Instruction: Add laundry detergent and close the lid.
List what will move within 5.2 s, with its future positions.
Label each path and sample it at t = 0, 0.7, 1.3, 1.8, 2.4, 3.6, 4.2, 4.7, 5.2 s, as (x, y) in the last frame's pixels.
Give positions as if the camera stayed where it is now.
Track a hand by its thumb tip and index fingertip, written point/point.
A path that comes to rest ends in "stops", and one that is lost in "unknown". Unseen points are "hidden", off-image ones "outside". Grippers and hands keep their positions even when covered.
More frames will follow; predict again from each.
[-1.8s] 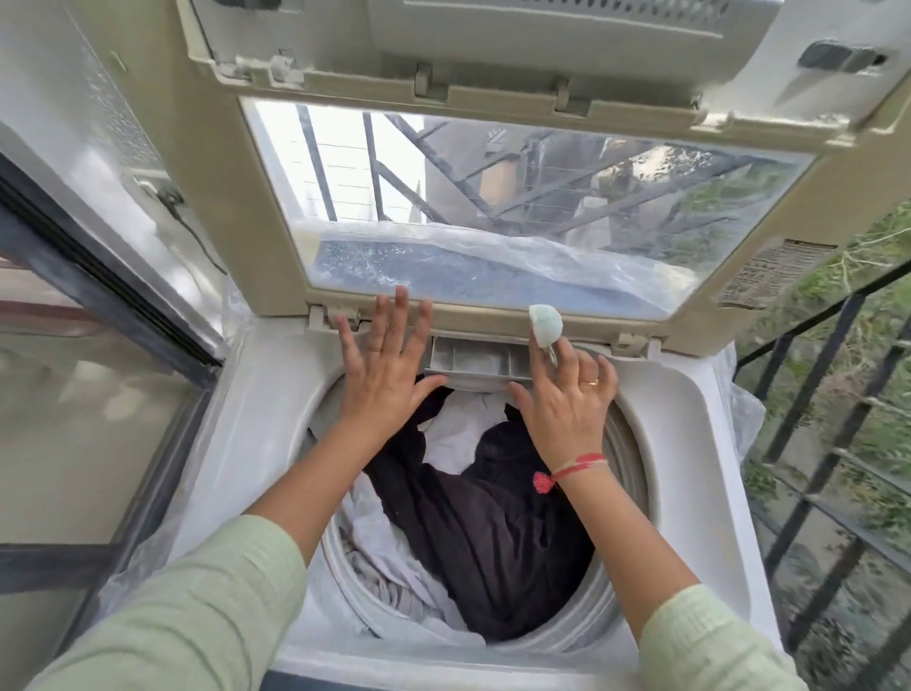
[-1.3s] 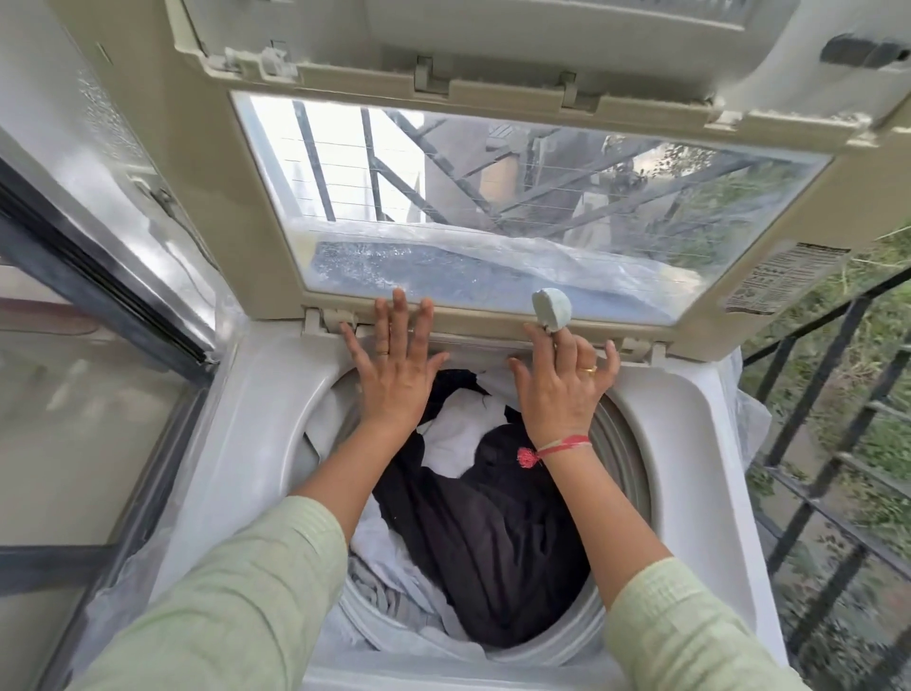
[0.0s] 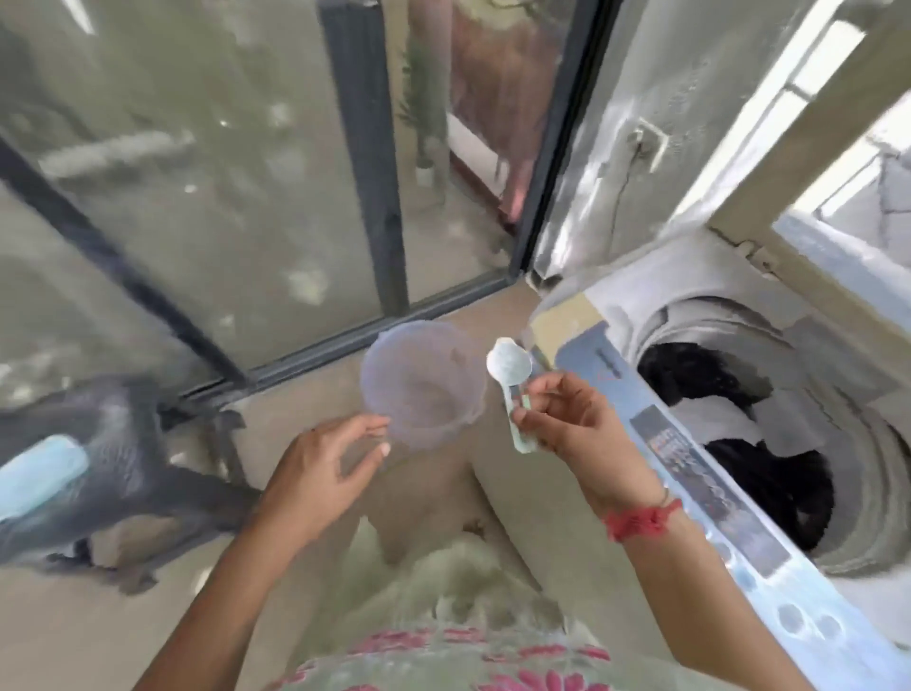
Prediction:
small pale green detergent scoop: (512, 379) outside outside (17, 485) (17, 485) hidden hidden hidden hidden
washing machine lid with window: (847, 199) (847, 199) (847, 199) (847, 199) (847, 199) (847, 199) outside outside outside
left hand: (389, 450)/(395, 429) outside outside outside (112, 435)/(151, 415) (885, 283)/outside outside outside outside
right hand: (514, 415)/(528, 395) outside outside/(2, 471) (2, 463)/(3, 445) (163, 431)/(169, 393) outside outside outside outside

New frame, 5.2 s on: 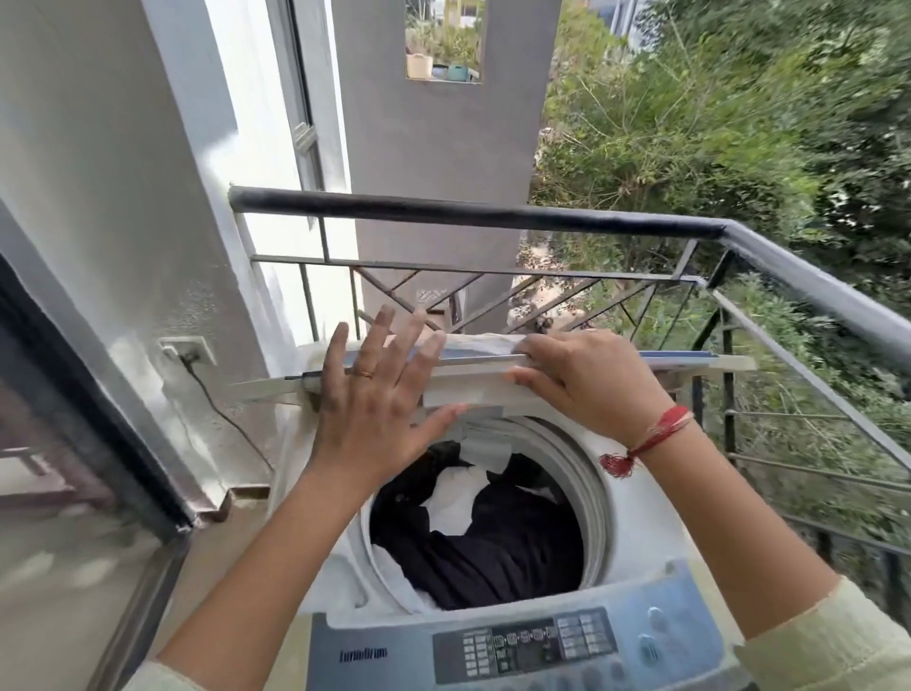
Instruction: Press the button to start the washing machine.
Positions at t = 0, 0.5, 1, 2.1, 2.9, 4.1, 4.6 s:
washing machine lid with window: (484, 368) (488, 466) (491, 479) (487, 487) stops
left hand: (461, 399)/(432, 337) (459, 593)/(425, 519) (463, 642)/(424, 560) (452, 636)/(425, 565) (450, 635)/(426, 568) (443, 627)/(423, 566) (448, 625)/(426, 564)
right hand: (510, 370)/(528, 359) (499, 577)/(531, 554) (490, 609)/(526, 589) outside/(668, 622) outside/(652, 617) outside outside

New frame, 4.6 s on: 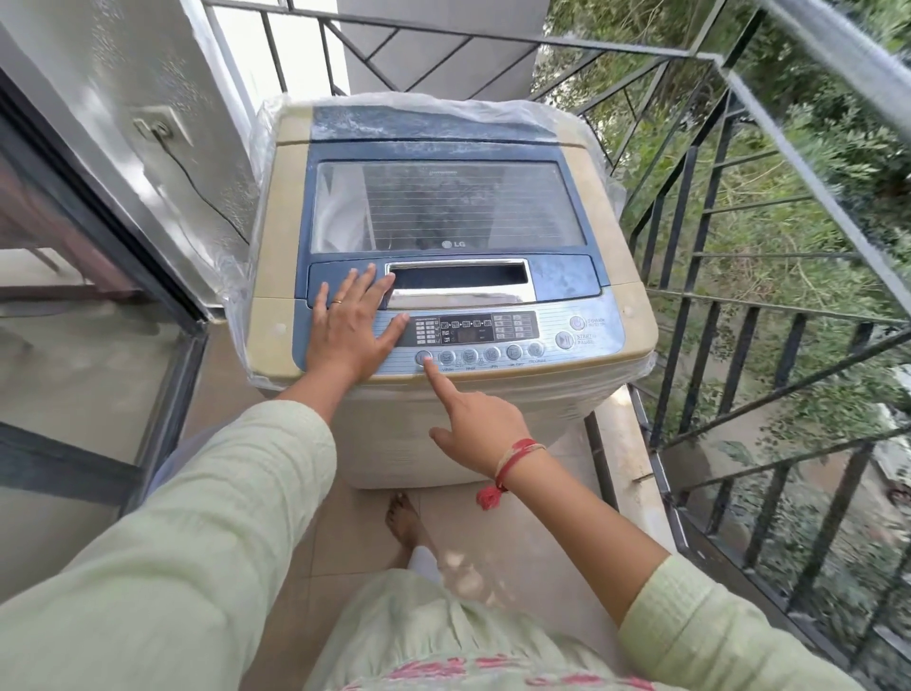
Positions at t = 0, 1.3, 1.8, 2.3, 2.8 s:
right hand: (437, 417)/(426, 346) (538, 410)/(519, 340) (530, 413)/(526, 341) (559, 397)/(564, 329) (559, 399)/(563, 326)

